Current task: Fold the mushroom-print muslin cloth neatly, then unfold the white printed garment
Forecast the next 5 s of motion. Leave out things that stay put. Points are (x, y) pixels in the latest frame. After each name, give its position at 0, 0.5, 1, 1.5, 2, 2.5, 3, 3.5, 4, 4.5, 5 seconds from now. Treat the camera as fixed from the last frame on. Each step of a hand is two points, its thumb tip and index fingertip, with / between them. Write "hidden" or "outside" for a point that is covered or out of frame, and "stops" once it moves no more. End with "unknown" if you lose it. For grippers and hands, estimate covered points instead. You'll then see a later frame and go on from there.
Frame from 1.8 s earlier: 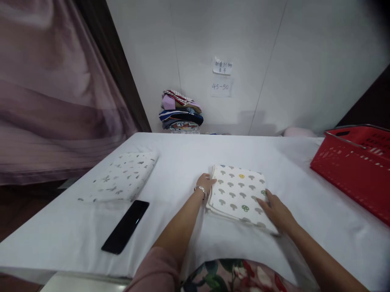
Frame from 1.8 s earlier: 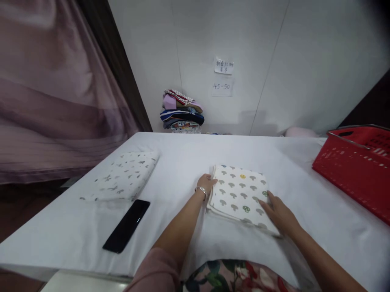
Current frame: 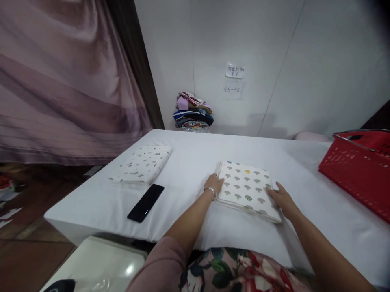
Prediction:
mushroom-print muslin cloth: (246, 188) (245, 188) (245, 187) (246, 183) (248, 182) (251, 202) (238, 194) (235, 192) (238, 190) (238, 190) (236, 182)
left hand: (223, 179)/(217, 176) (226, 209)/(232, 194) (214, 201)/(230, 193) (221, 204)/(228, 189) (221, 207)/(224, 185) (212, 170)/(209, 154) (219, 169)/(213, 166) (222, 170)/(215, 160) (223, 177)/(218, 168) (219, 188)/(212, 180) (212, 185)/(206, 181)
right hand: (267, 187)/(276, 183) (274, 205)/(269, 193) (277, 219)/(266, 204) (272, 199)/(266, 186) (272, 176)/(264, 168) (272, 158)/(268, 156) (250, 174)/(251, 172) (244, 174)/(245, 165) (247, 177)/(249, 170) (255, 190)/(261, 180) (258, 194)/(261, 185)

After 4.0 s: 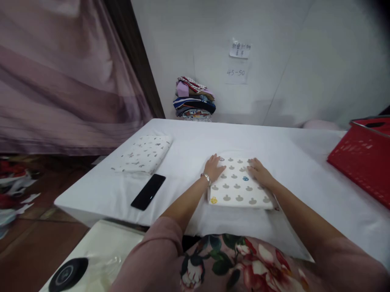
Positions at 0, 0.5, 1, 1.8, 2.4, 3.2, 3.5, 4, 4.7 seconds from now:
mushroom-print muslin cloth: (239, 182) (239, 182) (238, 173) (237, 175) (238, 172) (237, 173) stops
left hand: (224, 168)/(219, 160) (219, 180)/(212, 171) (212, 177)/(206, 172) (211, 185)/(207, 190) (211, 171)/(210, 174) (226, 169)/(219, 159) (227, 168)/(220, 160) unknown
right hand: (249, 169)/(251, 162) (257, 181)/(264, 172) (260, 186)/(263, 176) (221, 196)/(215, 183) (220, 187)/(219, 175) (238, 162)/(242, 154) (241, 161)/(246, 154) (239, 158)/(244, 152) (235, 163)/(239, 157)

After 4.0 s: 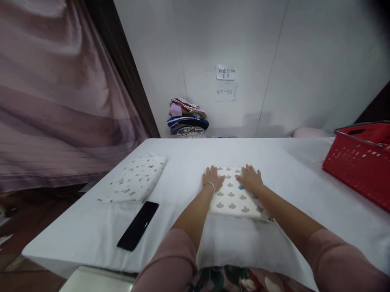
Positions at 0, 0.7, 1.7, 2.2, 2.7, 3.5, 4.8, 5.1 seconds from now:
mushroom-print muslin cloth: (235, 191) (235, 191) (233, 190) (241, 190) stops
right hand: (236, 175)/(241, 167) (233, 181)/(236, 173) (251, 193)/(253, 184) (266, 187)/(270, 177) (280, 205)/(277, 189) (275, 202)/(270, 186) (228, 220)/(222, 205) (233, 210)/(227, 198)

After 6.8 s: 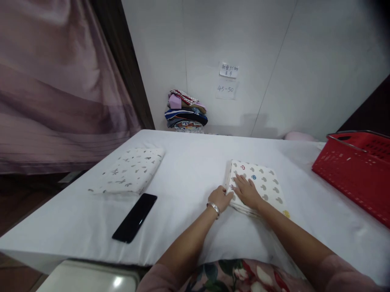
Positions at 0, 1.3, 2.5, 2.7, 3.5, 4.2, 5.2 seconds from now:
left hand: (232, 192)/(226, 193) (231, 185)/(228, 190) (235, 187)/(237, 185) (233, 187)/(236, 184) (264, 217)/(266, 205) (265, 214)/(269, 204) (242, 207)/(248, 199)
right hand: (233, 187)/(233, 179) (234, 188)/(233, 179) (238, 175)/(237, 168) (264, 180)/(266, 171) (287, 206)/(283, 209) (287, 207)/(283, 202) (284, 206)/(282, 199)

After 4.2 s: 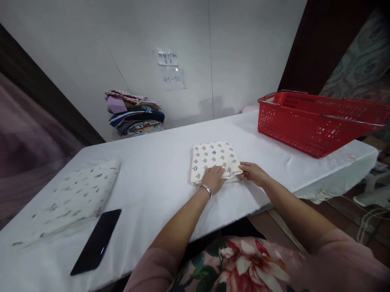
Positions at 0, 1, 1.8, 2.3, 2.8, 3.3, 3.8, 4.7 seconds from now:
left hand: (225, 180)/(227, 171) (206, 183)/(210, 174) (211, 171)/(211, 168) (210, 169)/(205, 161) (210, 169)/(205, 161) (196, 166)/(192, 162) (201, 183)/(194, 178) (190, 163)/(190, 167)
right hand: (238, 168)/(237, 165) (236, 168)/(237, 163) (230, 165)/(229, 154) (220, 162)/(220, 154) (217, 153)/(218, 148) (230, 164)/(234, 156) (229, 160)/(226, 151) (197, 167)/(195, 160)

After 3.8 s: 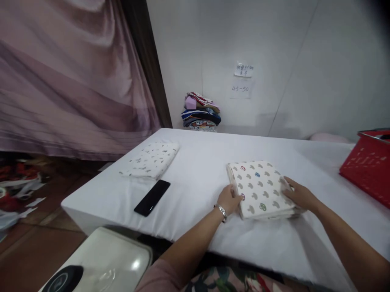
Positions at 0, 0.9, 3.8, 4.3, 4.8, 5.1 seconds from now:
left hand: (242, 197)/(235, 188) (236, 171)/(233, 174) (233, 171)/(232, 175) (235, 177)/(235, 178) (230, 172)/(231, 171) (231, 169)/(231, 168)
right hand: (283, 189)/(281, 177) (241, 178)/(240, 170) (238, 178)/(236, 170) (238, 183)/(235, 176) (239, 187)/(236, 180) (238, 187)/(235, 180)

